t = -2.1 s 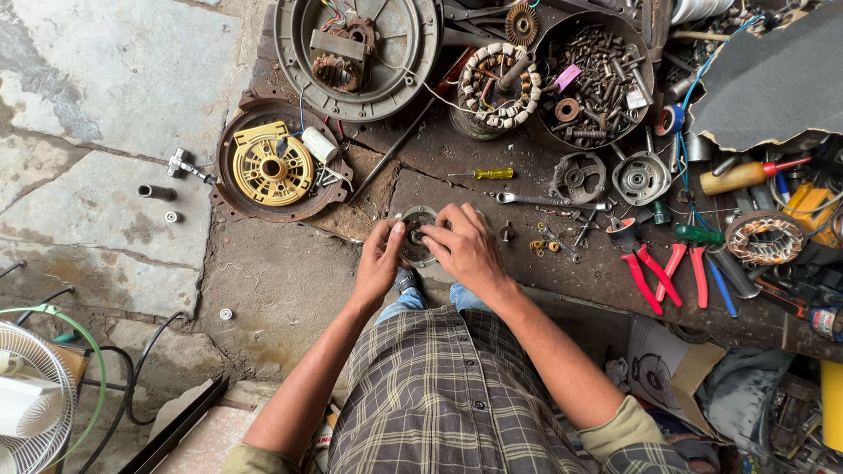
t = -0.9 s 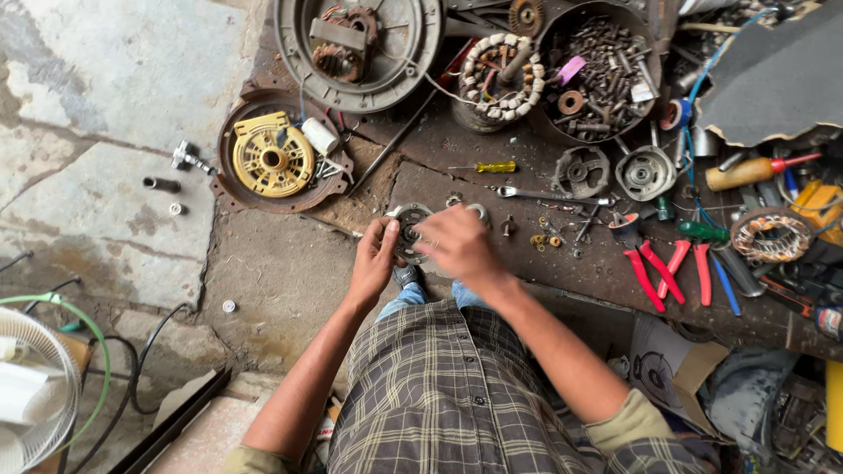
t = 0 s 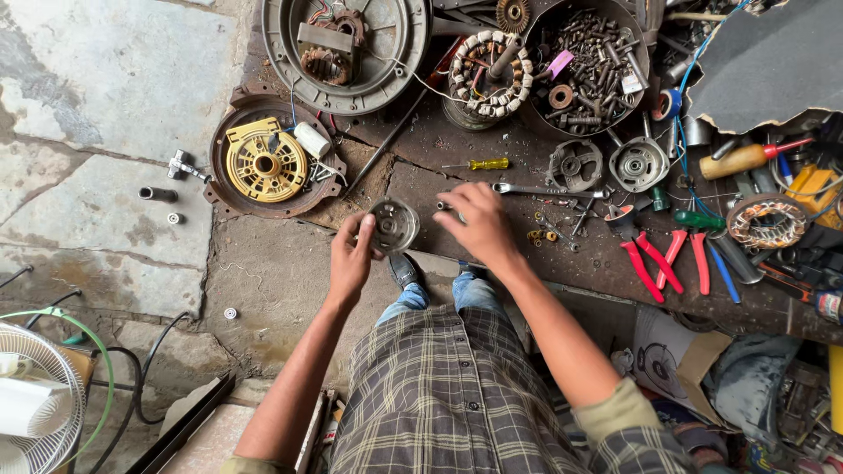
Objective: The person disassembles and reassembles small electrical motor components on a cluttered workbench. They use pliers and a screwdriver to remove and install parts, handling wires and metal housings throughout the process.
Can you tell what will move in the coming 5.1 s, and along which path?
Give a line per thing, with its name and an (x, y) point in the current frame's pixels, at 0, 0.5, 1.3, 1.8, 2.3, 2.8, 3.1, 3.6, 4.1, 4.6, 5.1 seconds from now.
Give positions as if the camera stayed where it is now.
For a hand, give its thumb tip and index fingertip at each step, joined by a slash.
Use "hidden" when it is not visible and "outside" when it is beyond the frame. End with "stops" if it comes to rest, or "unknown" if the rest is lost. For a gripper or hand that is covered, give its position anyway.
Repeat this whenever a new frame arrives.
perforated silver motor end cover: (391, 224) (429, 148) (420, 161) stops
round metal housing with protruding rod: (637, 163) (637, 163) (637, 163) (637, 163) (637, 163) (640, 150) (645, 147) (529, 212) (434, 246) (439, 252) (438, 255)
small dark threaded shaft piece: (500, 224) (500, 222) (502, 232) hidden hidden hidden hidden hidden (450, 269) (450, 261) hidden
left hand: (369, 218)/(376, 213) (425, 181)/(428, 151) (362, 173)/(360, 163) (340, 166)/(331, 155) (309, 162)/(293, 145) (320, 157)/(298, 133) (325, 173)/(299, 145) (424, 231)/(408, 194) (396, 230)/(425, 233) (400, 232)/(433, 224) (436, 259)/(429, 232)
right hand: (441, 219)/(445, 199) (492, 239)/(489, 217) (493, 236)/(494, 225) (486, 243)/(486, 234) (487, 237)/(485, 228) (614, 180)/(620, 169) (619, 176)/(625, 175) (509, 245)/(504, 241) (446, 276)/(443, 259) (448, 269)/(446, 255) (444, 267)/(455, 241)

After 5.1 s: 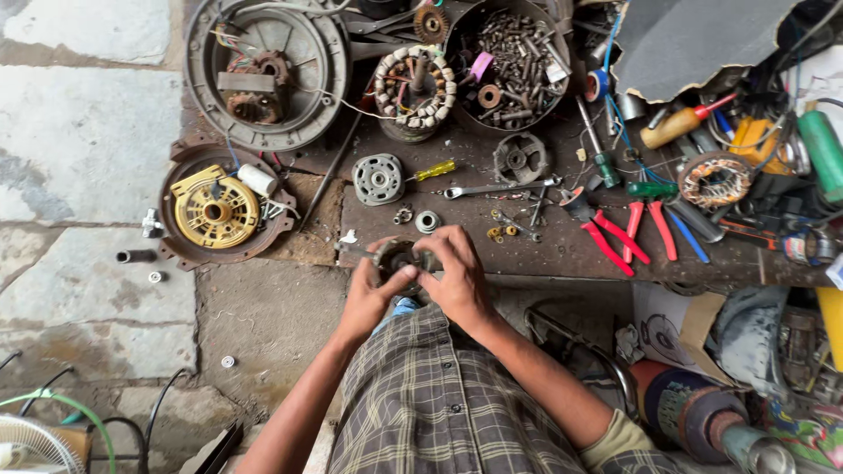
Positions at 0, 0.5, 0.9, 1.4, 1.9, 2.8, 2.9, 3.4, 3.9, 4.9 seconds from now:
round metal housing with protruding rod: (399, 263) (387, 286) (345, 269) (354, 266) (389, 275) (405, 275) (403, 273) (399, 261) (402, 259) (393, 269)
small dark threaded shaft piece: hidden hidden hidden (440, 254) (412, 274) hidden hidden hidden hidden hidden
left hand: (407, 267)/(399, 242) (374, 273)/(390, 257) (344, 268)/(367, 246) (353, 271)/(375, 249) (375, 266)/(394, 257) (393, 270)/(408, 258) (392, 268)/(408, 254) (387, 256)/(405, 243) (389, 253)/(405, 247) (378, 259)/(401, 263)
right hand: (416, 274)/(421, 247) (413, 292)/(409, 270) (438, 239)/(444, 223) (438, 259)/(435, 247) (418, 274)/(411, 259) (432, 263)/(431, 281) (432, 254)/(427, 270) (424, 257)/(416, 254) (426, 250)/(417, 256) (426, 267)/(415, 255)

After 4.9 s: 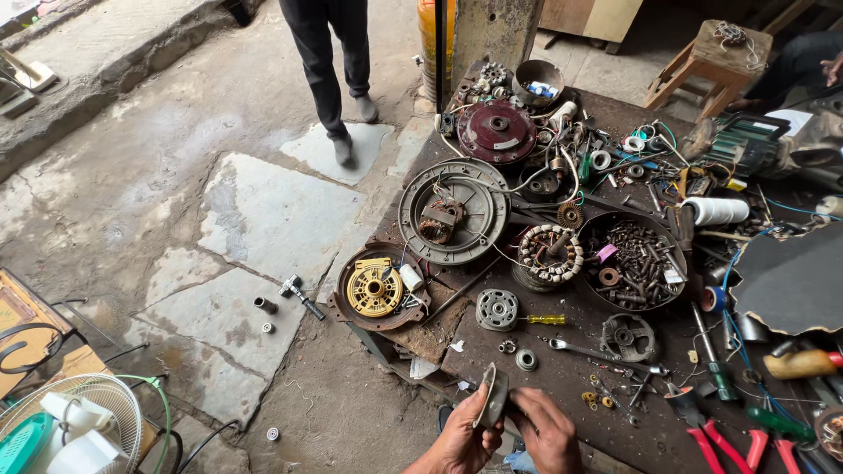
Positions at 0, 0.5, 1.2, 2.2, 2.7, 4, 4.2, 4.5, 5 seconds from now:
round metal housing with protruding rod: (491, 396) (496, 404) (514, 400) (590, 473) outside (577, 460) (577, 451) (570, 447) (590, 456)
left hand: (481, 381)/(499, 395) (488, 389)/(503, 395) (505, 387)/(516, 407) (570, 457)/(583, 471) outside (566, 456)/(580, 455) (581, 459)/(586, 448) (580, 456)/(580, 444) (600, 463)/(592, 440)
right hand: (518, 411)/(514, 393) (512, 421)/(509, 413) (548, 421)/(546, 411) outside outside (610, 469)/(608, 455) (600, 446)/(593, 447) (592, 437)/(580, 440) (599, 434)/(582, 448)

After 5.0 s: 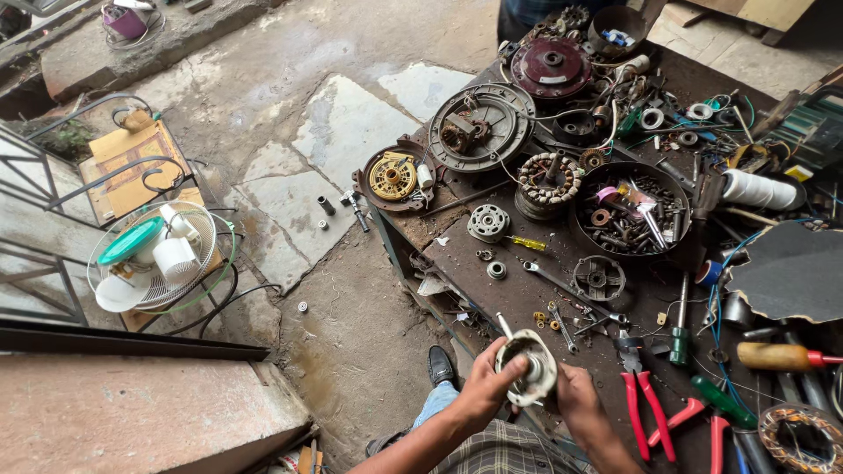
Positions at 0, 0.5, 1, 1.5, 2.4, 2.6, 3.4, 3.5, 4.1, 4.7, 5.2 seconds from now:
round metal housing with protruding rod: (526, 369) (519, 363) (513, 365) (493, 364) (461, 326) (460, 323) (458, 333) (457, 321) (445, 315) (502, 324) (513, 315)
small yellow screwdriver: (526, 242) (526, 242) (526, 242) (526, 242) (526, 242) (526, 242) (526, 242) (526, 242) (526, 242) (526, 242) (541, 255)
round silver bushing: (497, 270) (497, 270) (497, 270) (497, 270) (497, 270) (497, 270) (497, 270) (497, 270) (498, 274) (497, 241) (497, 241)
left hand: (521, 357)/(530, 351) (515, 354)/(524, 344) (508, 355)/(515, 344) (498, 356)/(505, 349) (465, 309)/(475, 313) (462, 300)/(472, 306) (460, 307)/(472, 306) (460, 301)/(472, 303) (441, 318)/(448, 297) (485, 319)/(501, 307) (478, 309)/(505, 296)
right hand: (546, 364)/(527, 373) (542, 361)/(525, 370) (533, 367)/(521, 367) (517, 368)/(506, 365) (485, 344)/(481, 330) (478, 336)/(470, 328) (473, 331)/(464, 332) (476, 333)/(476, 325) (492, 307)/(507, 299) (524, 318)/(527, 316) (541, 286)/(554, 273)

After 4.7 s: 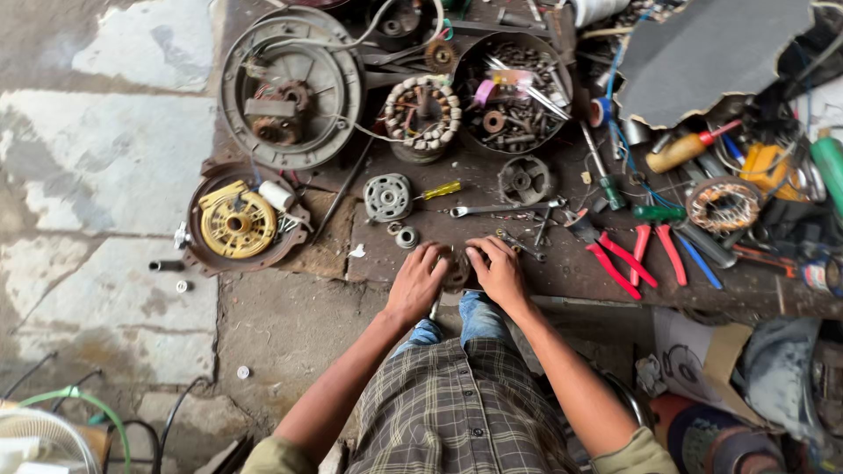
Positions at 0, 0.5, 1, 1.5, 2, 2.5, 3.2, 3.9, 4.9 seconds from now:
small yellow screwdriver: (439, 191) (447, 190) (464, 224) (471, 214) (468, 223) (461, 210) (459, 212) (460, 215) (455, 217)
red-handled combination pliers: (602, 246) (602, 246) (602, 246) (602, 246) (602, 246) (602, 246) (602, 246) (602, 246) (656, 249)
left hand: (439, 278)/(445, 259) (427, 279)/(442, 249) (452, 244)/(453, 211) (468, 237)/(461, 229) (468, 239)/(459, 231) (463, 230)/(457, 217) (460, 228)/(454, 221) (463, 231)/(455, 223) (461, 234)/(448, 228)
right hand: (467, 248)/(467, 241) (455, 202)/(457, 180) (457, 230)/(461, 216) (461, 226)/(464, 200) (466, 228)/(463, 209) (459, 213)/(453, 195) (458, 210)/(453, 197) (468, 222)/(466, 202) (647, 242)/(637, 237)

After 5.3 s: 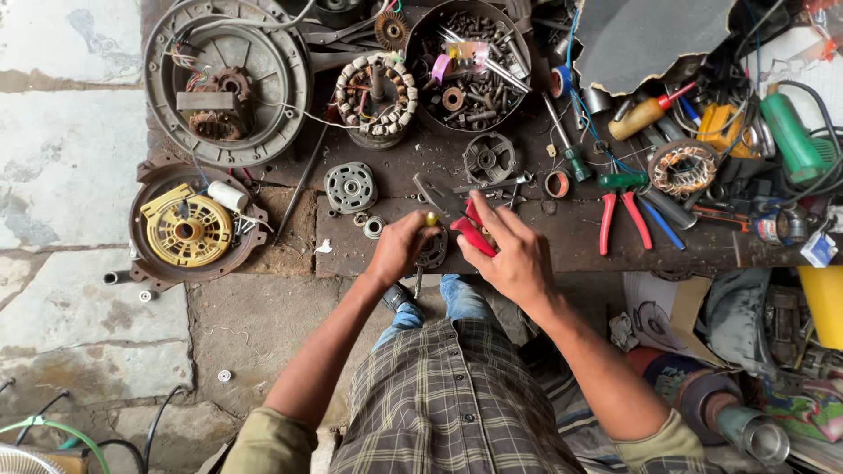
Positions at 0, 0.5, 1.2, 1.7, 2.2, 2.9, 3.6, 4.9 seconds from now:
small yellow screwdriver: (431, 220) (434, 230) (436, 222) (434, 229) (420, 220) (457, 228) (398, 238) (403, 229)
red-handled combination pliers: (461, 222) (459, 231) (464, 234) (455, 238) (484, 235) (478, 231) (453, 213) (450, 212)
left hand: (438, 229)/(435, 215) (440, 232)/(435, 221) (439, 230)/(431, 221) (438, 229)/(432, 219) (422, 231)/(421, 214) (450, 237)/(455, 219) (412, 238)/(404, 233) (418, 233)/(410, 231)
right hand: (464, 241)/(480, 190) (462, 250)/(473, 202) (464, 252)/(476, 208) (458, 256)/(471, 211) (471, 250)/(479, 225) (464, 249)/(474, 218) (434, 231)/(446, 198) (437, 229)/(446, 199)

